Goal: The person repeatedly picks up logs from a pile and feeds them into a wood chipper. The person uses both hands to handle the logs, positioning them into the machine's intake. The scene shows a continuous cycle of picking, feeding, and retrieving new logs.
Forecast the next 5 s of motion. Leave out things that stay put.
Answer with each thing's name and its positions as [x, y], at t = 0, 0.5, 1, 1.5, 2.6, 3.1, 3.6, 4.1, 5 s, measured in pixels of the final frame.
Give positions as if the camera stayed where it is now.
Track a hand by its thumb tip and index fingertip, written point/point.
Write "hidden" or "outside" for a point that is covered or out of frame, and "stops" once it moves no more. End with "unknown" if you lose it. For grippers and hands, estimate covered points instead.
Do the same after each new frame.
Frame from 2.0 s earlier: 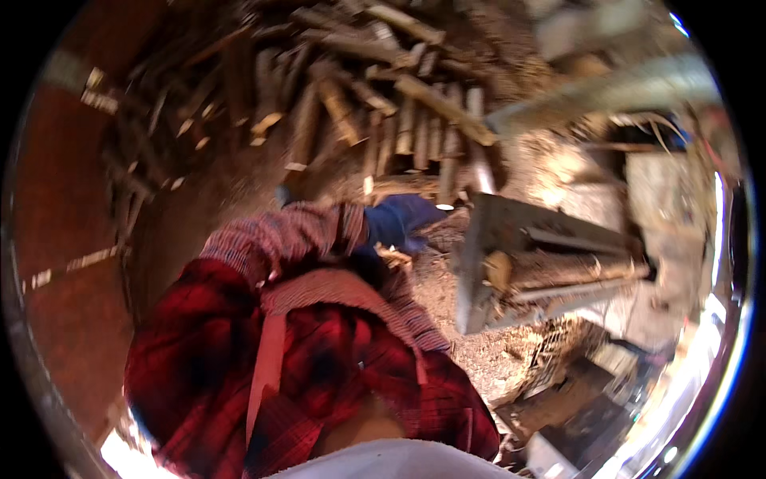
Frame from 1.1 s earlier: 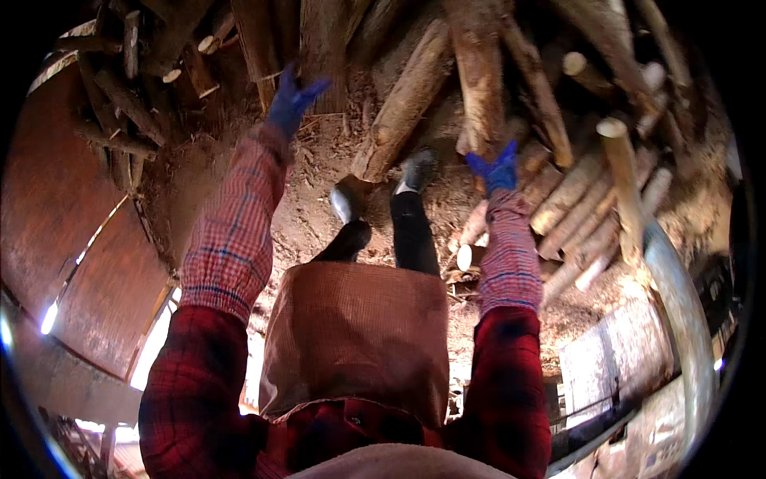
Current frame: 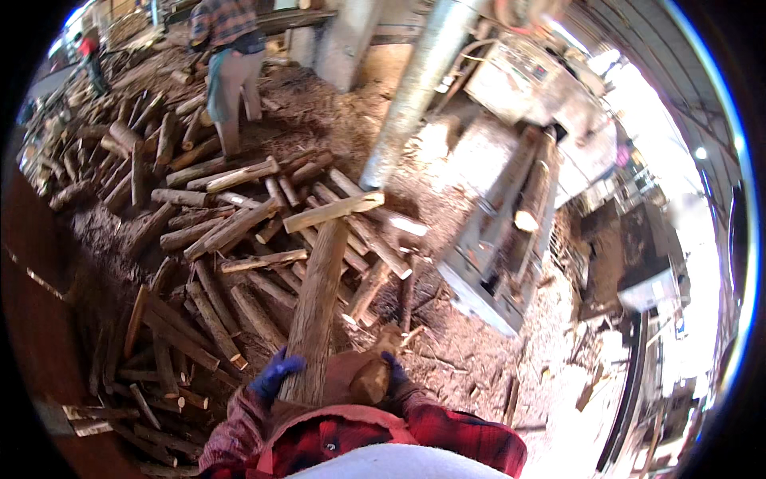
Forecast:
thick log with furrowed bark: [315, 311] [573, 326] [546, 261] [632, 308] [632, 308] [632, 308] [632, 308] hidden hidden
reddish-brown log: [377, 369] [459, 409] [480, 410] [573, 317] [526, 342] [532, 335] [538, 262] [527, 274] hidden
left hand: [300, 363]/[302, 348] [515, 363]/[497, 305] [494, 285]/[487, 247] [561, 350]/[552, 337] [510, 381]/[508, 375] [499, 405]/[495, 366] [498, 319]/[497, 278] [491, 349]/[492, 317] [270, 376]/[262, 385]
right hand: [387, 356]/[370, 359] [473, 417]/[458, 414] [493, 416]/[481, 412] [572, 329]/[562, 320] [545, 325]/[519, 318] [542, 325]/[526, 312] [538, 328]/[534, 312] [399, 419]/[388, 403] [286, 359]/[290, 362]

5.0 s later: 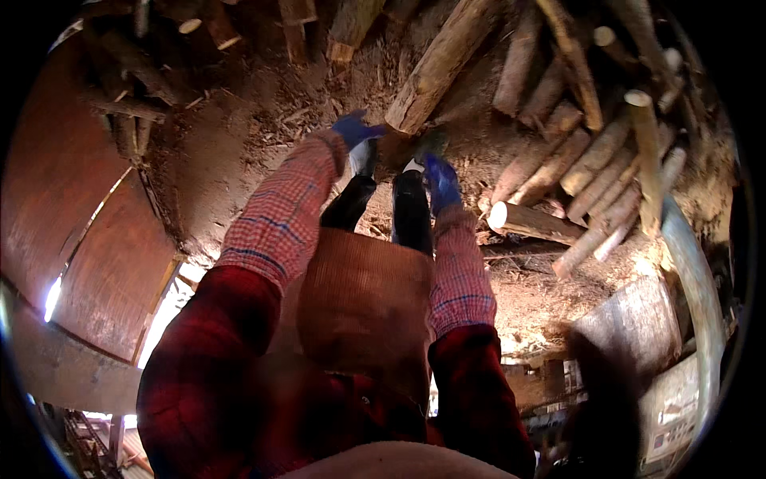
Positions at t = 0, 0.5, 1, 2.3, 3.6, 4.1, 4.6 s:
thick rough brown log: [443, 62] [435, 80] [458, 361] [525, 468] hidden hidden hidden
brown log with chipped end: hidden hidden hidden hidden outside outside [252, 213]
thick brown log: hidden hidden hidden hidden outside hidden [431, 363]
left hand: [388, 134]/[363, 108] [413, 134]/[410, 122] [359, 365]/[366, 318] [484, 411]/[513, 404] outside outside [179, 282]/[204, 229]
right hand: [433, 158]/[429, 156] [443, 131]/[432, 128] [463, 303]/[433, 256] [542, 451]/[552, 451] outside outside [490, 259]/[478, 235]

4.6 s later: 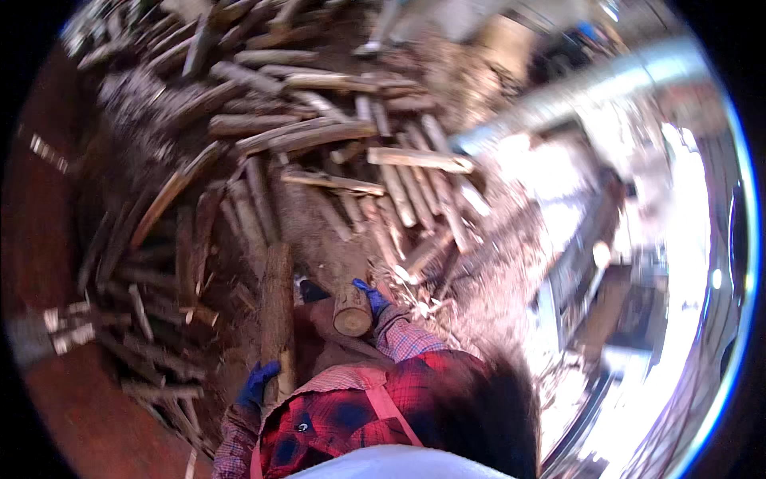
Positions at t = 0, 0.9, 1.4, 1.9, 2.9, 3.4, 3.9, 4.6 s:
brown log with chipped end: [278, 317] [627, 324] [611, 286] [601, 291] [601, 291] hidden hidden hidden
thick brown log: [352, 309] [473, 412] [492, 402] [463, 393] [618, 354] [616, 319] [601, 307] hidden
left hand: [273, 364]/[272, 353] [612, 348]/[620, 317] [586, 303]/[597, 280] [427, 354]/[433, 364] [565, 387]/[572, 343] [570, 325]/[579, 301] [284, 414]/[267, 414] [196, 297]/[174, 287]
right hand: [357, 282]/[349, 283] [467, 421]/[458, 415] [487, 396]/[477, 390] [463, 361]/[447, 353] [616, 329]/[610, 310] [495, 376]/[492, 369] [385, 355]/[382, 349] [366, 327]/[365, 324]

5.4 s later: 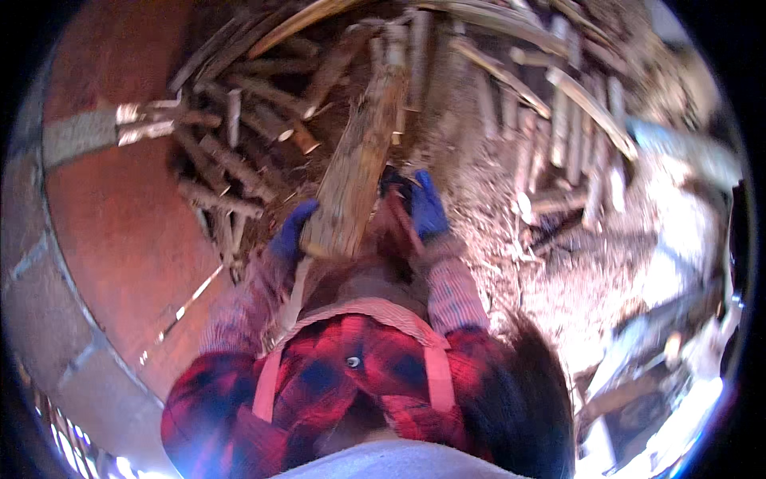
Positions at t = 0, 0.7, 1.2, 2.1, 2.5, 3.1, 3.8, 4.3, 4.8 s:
large gnarled log: [357, 162] [650, 411] [645, 367] hidden hidden hidden hidden hidden hidden
log with greenish bark: [406, 85] [406, 85] [406, 85] [406, 85] [415, 98] [418, 69] [614, 363] [651, 434] [663, 403]
slim dark log: [430, 61] [430, 61] [430, 61] [430, 61] [446, 68] [451, 117] [511, 322] [508, 395] [599, 442]
left hand: [314, 203]/[334, 198] [600, 423]/[636, 402] [594, 378]/[616, 359] [388, 186]/[370, 186] [427, 131]/[400, 116] [419, 99]/[419, 87] [519, 362]/[546, 317] [626, 420]/[658, 390] [643, 377]/[665, 364]
right hand: [400, 192]/[406, 175] [647, 443]/[661, 428] [648, 366]/[653, 360] [472, 186]/[470, 190] [439, 96]/[442, 104] [456, 101]/[444, 109] [518, 310]/[500, 297] [520, 386]/[516, 377] [582, 444]/[588, 431]

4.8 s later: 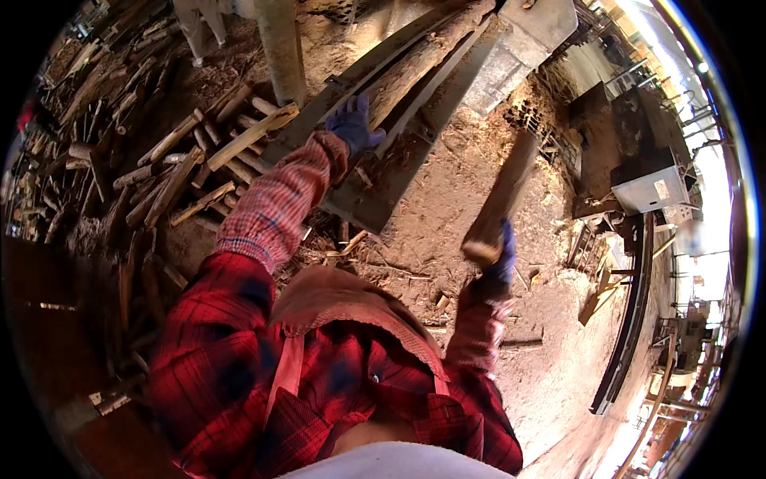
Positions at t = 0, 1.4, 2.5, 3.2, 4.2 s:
slim dark log: [503, 198] [338, 243] [359, 101] hidden hidden
left hand: [379, 127]/[360, 92] [302, 324]/[306, 285] [293, 253]/[274, 222] [191, 348]/[198, 353] [165, 344]/[165, 346]
right hand: [489, 234]/[484, 220] [355, 241]/[334, 229] [271, 308]/[263, 298] [180, 299]/[186, 296] [191, 287]/[198, 291]

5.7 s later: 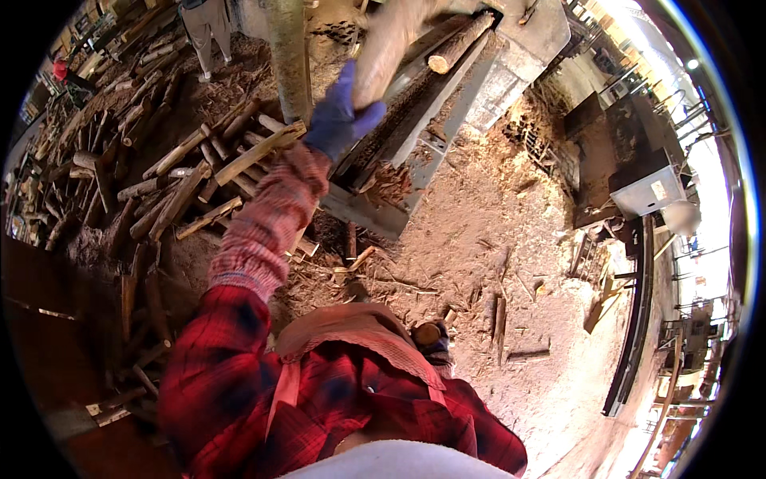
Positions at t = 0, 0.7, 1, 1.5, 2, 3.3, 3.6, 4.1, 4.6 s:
knotty brown log: [389, 42] [425, 80] [429, 76] [456, 63] [456, 63] hidden hidden hidden hidden
slim log with peeled patches: [429, 335] [584, 42] [444, 74] [434, 151] [354, 66] hidden hidden hidden hidden
log with pale cut end: [291, 228] [291, 228] [291, 228] [291, 228] [291, 228] [291, 228] [298, 221] [234, 268] [194, 228]
left hand: [379, 113]/[360, 70] [394, 120]/[377, 91] [401, 119]/[386, 92] [425, 189]/[411, 178] [367, 133]/[349, 83] [272, 330]/[273, 331] [284, 323]/[288, 324] [245, 302]/[257, 303] [213, 272]/[194, 245]
right hand: [420, 322]/[416, 323] [554, 63]/[581, 58] [443, 114]/[453, 95] [441, 150]/[426, 149] [401, 92]/[392, 71] [294, 266]/[298, 268] [298, 240]/[303, 241] [276, 293]/[271, 305] [210, 221]/[199, 222]

